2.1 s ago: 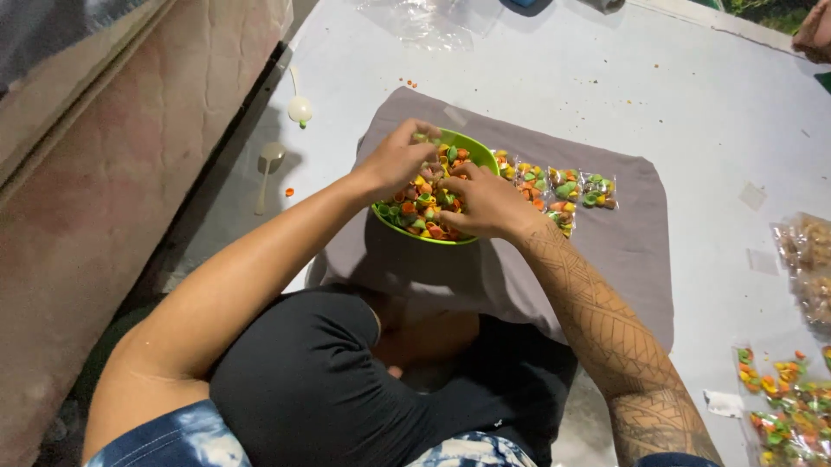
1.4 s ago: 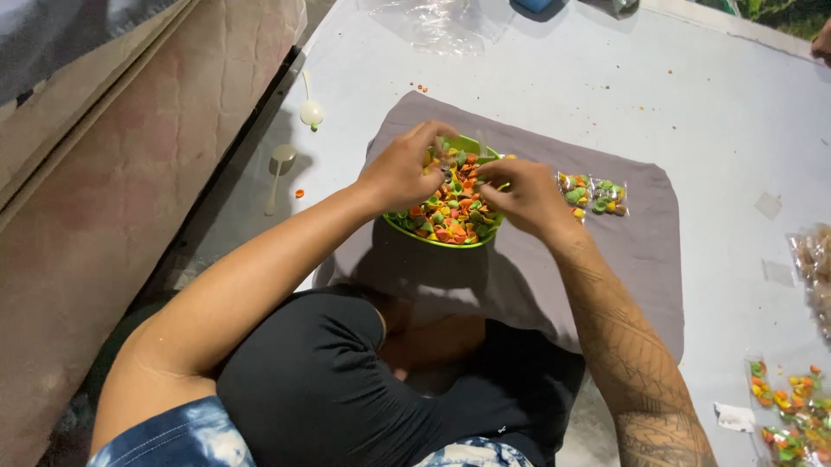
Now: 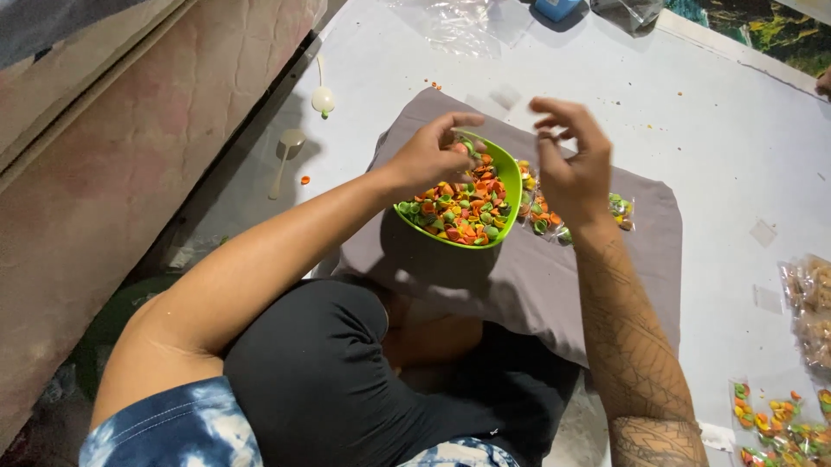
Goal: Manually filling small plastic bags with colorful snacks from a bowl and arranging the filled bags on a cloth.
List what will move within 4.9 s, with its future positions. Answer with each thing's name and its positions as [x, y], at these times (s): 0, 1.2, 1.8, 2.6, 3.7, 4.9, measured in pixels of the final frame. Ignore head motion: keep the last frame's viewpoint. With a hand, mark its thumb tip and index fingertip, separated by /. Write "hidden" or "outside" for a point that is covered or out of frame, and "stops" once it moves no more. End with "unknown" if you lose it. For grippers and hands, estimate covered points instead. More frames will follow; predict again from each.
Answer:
small clear plastic snack bag: [467, 148] [472, 143] [477, 155] [486, 161] [479, 159] [480, 157]
left hand: [469, 162]/[483, 121] [457, 160]/[477, 106] [452, 167]/[479, 121] [482, 183]/[498, 145] [484, 172]/[497, 153] [482, 182]/[491, 154]
right hand: [548, 132]/[532, 98] [466, 210]/[460, 204] [535, 147]/[541, 139] [506, 162]/[500, 151] [472, 212]/[466, 197] [572, 115]/[581, 107]

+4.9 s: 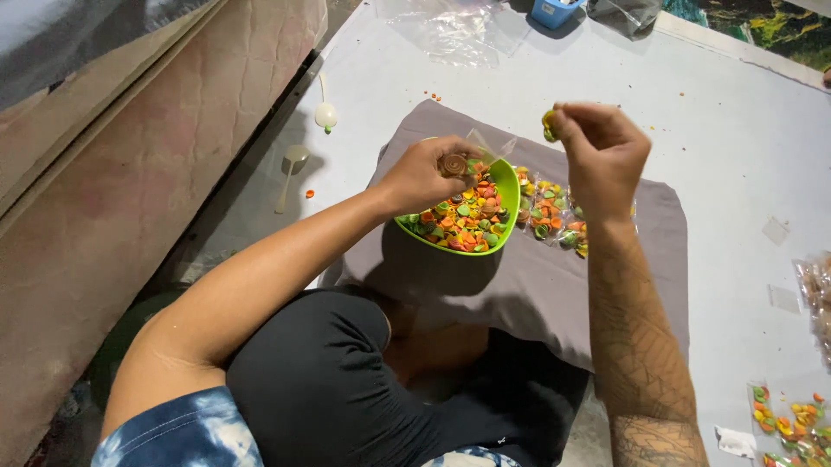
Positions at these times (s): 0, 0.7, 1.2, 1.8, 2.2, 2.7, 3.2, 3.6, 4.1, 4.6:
small clear plastic snack bag: [467, 162] [477, 173] [485, 175] [524, 169] [619, 203] [679, 232] [676, 238] [691, 227] [673, 243] [660, 244]
left hand: [471, 187]/[479, 159] [481, 202]/[484, 176] [487, 212]/[496, 179] [522, 183]/[527, 161] [618, 225]/[635, 190] [686, 233]/[685, 226] [690, 242]/[701, 230] [688, 233]/[677, 231] [669, 253]/[649, 209] [649, 249]/[653, 224]
right hand: [554, 117]/[561, 108] [494, 175]/[491, 152] [509, 129]/[515, 153] [585, 167]/[588, 128] [627, 202]/[631, 205] [686, 225]/[684, 221] [690, 247]/[686, 232] [702, 247]/[686, 245] [675, 252]/[666, 278] [647, 263]/[643, 262]

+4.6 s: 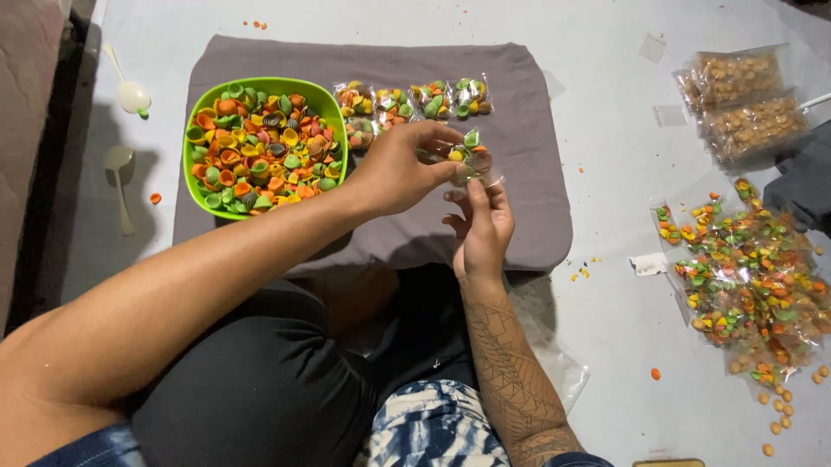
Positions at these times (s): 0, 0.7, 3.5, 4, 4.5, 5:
small clear plastic snack bag: [471, 158] [473, 126] [480, 147] stops
small clear plastic snack bag: hidden hidden hidden hidden [12, 401] [7, 259]
left hand: [458, 170]/[459, 139] [437, 113]/[436, 74] [82, 427]/[80, 425] [84, 417]/[81, 422] [23, 417]/outside [54, 274]/outside
right hand: [475, 180]/[477, 178] [477, 140]/[473, 127] unknown

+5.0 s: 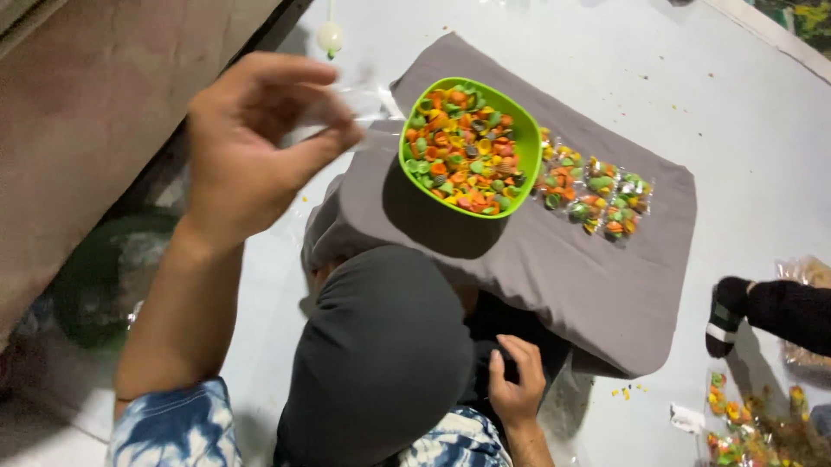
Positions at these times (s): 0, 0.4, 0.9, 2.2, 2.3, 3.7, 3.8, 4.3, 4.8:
small clear plastic snack bag: [348, 114] [657, 183] [605, 250] [588, 259] [584, 258] [532, 164] [520, 138] [512, 133] [508, 125]
left hand: [354, 143]/[333, 80] [627, 183]/[718, 138] [592, 253]/[604, 235] [608, 254]/[607, 255] [607, 257]/[613, 242] [512, 186]/[543, 155] [494, 165]/[524, 129] [485, 143]/[518, 105] [478, 144]/[511, 110]
right hand: [495, 355]/[501, 342] [632, 304]/[661, 276] [608, 262]/[613, 259] [568, 267]/[565, 258] [575, 267]/[570, 256] [601, 233]/[608, 226] [566, 207]/[578, 194] [490, 191]/[488, 180] [572, 141]/[569, 116]

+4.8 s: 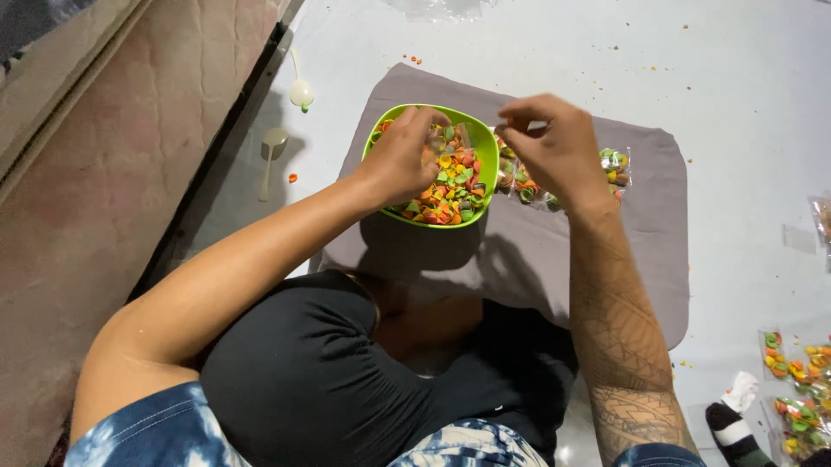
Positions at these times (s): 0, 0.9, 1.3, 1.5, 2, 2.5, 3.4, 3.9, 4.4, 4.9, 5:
small clear plastic snack bag: [445, 137] [438, 128] [424, 116] [426, 112] [430, 123] [449, 134] [452, 146] [425, 127] [433, 131] [436, 140] [443, 141]
left hand: [423, 161]/[445, 124] [449, 143]/[449, 114] [430, 151]/[425, 104] [431, 157]/[426, 100] [436, 159]/[426, 102] [431, 164]/[445, 114] [467, 175]/[466, 144] [447, 145]/[437, 114] [450, 157]/[445, 124] [446, 168]/[447, 137] [450, 169]/[453, 141]
right hand: [505, 138]/[495, 117] [490, 87]/[490, 70] [430, 203]/[426, 161] [427, 193]/[437, 171] [439, 170]/[445, 172] [480, 121]/[475, 113] [473, 134]/[472, 138] [444, 193]/[445, 160] [463, 175]/[440, 168] [505, 104]/[492, 92] [490, 102]/[478, 94]

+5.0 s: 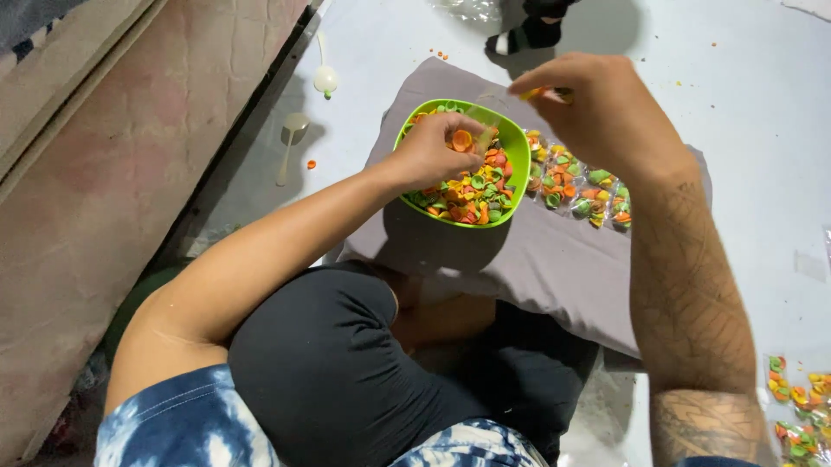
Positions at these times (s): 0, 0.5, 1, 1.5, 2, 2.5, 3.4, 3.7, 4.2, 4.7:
small clear plastic snack bag: [473, 135] [483, 142] [484, 139] [483, 135] [495, 147] [538, 146] [598, 194] [628, 201] [628, 192] [709, 196]
left hand: [478, 164]/[482, 136] [494, 170]/[497, 148] [496, 166]/[495, 151] [497, 165]/[498, 142] [501, 175]/[510, 136] [534, 171]/[532, 150] [620, 176]/[626, 170] [636, 180]/[657, 186] [627, 194]/[634, 177] [638, 182]/[631, 169]
right hand: [531, 98]/[519, 89] [514, 113]/[497, 100] [501, 107]/[487, 80] [502, 132]/[517, 80] [524, 116]/[522, 122] [545, 143]/[539, 140] [616, 192]/[621, 177] [650, 205]/[647, 199] [618, 211]/[643, 192] [727, 201]/[729, 201]

